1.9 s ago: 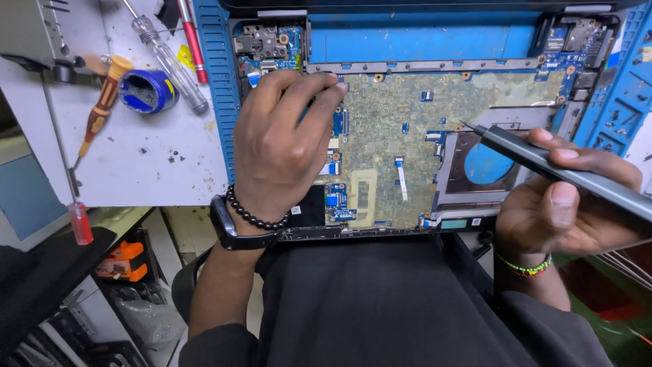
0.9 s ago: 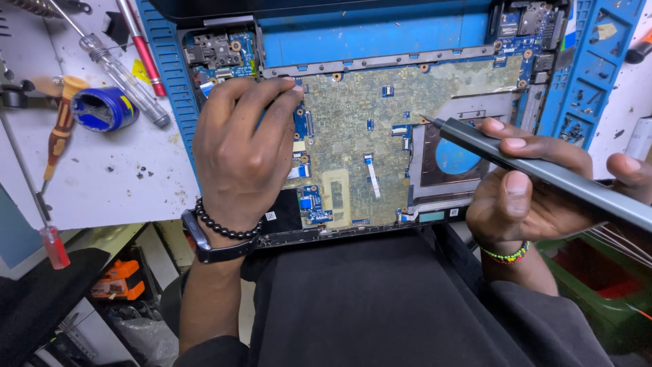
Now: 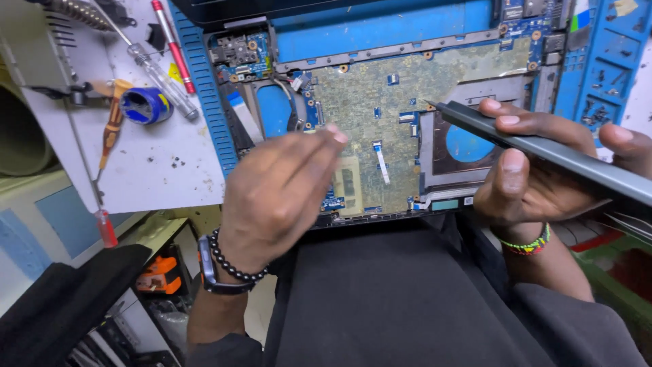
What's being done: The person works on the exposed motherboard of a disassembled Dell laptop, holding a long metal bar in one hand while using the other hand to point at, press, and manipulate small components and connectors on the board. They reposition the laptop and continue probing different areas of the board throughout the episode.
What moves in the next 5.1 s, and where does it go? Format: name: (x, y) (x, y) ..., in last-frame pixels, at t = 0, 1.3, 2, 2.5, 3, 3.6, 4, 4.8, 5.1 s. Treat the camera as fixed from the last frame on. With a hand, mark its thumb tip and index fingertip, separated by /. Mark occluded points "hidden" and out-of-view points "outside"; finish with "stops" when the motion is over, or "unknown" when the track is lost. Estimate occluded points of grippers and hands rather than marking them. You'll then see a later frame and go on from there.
gray metal pen-style electric screwdriver: (550, 152) (529, 149) (508, 144) (535, 159) (547, 180) (544, 180) (555, 181) (580, 180) (580, 179)
left hand: (337, 160)/(337, 139) (304, 223)/(305, 224) (300, 238)/(281, 240) (338, 210)/(334, 231) (352, 214)/(342, 245) (353, 216)/(340, 249) (375, 221)/(364, 239) (429, 198)/(431, 191) (431, 197)/(430, 193)
right hand: (515, 150)/(609, 137) (514, 152)/(589, 130) (503, 163)/(506, 131) (513, 156)/(591, 147) (503, 168)/(576, 163) (501, 169)/(575, 161) (502, 168)/(580, 157) (513, 167)/(596, 149) (511, 165)/(595, 147)

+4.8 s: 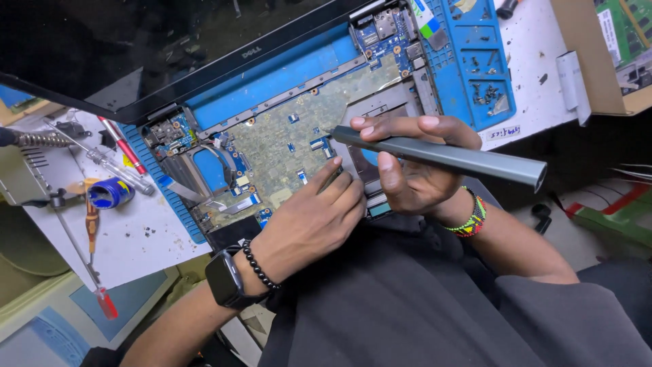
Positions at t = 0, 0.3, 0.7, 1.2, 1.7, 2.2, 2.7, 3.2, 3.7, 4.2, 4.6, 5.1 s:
gray metal pen-style electric screwdriver: (433, 154) (432, 153) (431, 152) (435, 152) (437, 152) (437, 153) (421, 163) (425, 138) (399, 109) (389, 119) (364, 132) (364, 132)
left hand: (357, 201)/(361, 194) (358, 200)/(360, 196) (359, 197)/(359, 201) (363, 197)/(359, 204) (362, 197)/(357, 205) (366, 200)/(357, 208) (247, 228)/(291, 218) (223, 277)/(210, 256) (208, 263)/(200, 254) (192, 243)/(183, 234) (224, 226)/(214, 207) (233, 204)/(224, 187)
right hand: (386, 157)/(424, 125) (385, 156)/(423, 124) (387, 152)/(425, 123) (390, 151)/(429, 121) (392, 149)/(433, 118) (391, 151)/(431, 121) (400, 156)/(444, 126) (432, 159)/(408, 110) (411, 134)/(417, 97) (399, 144)/(406, 100) (378, 189)/(385, 150) (359, 210)/(353, 166)

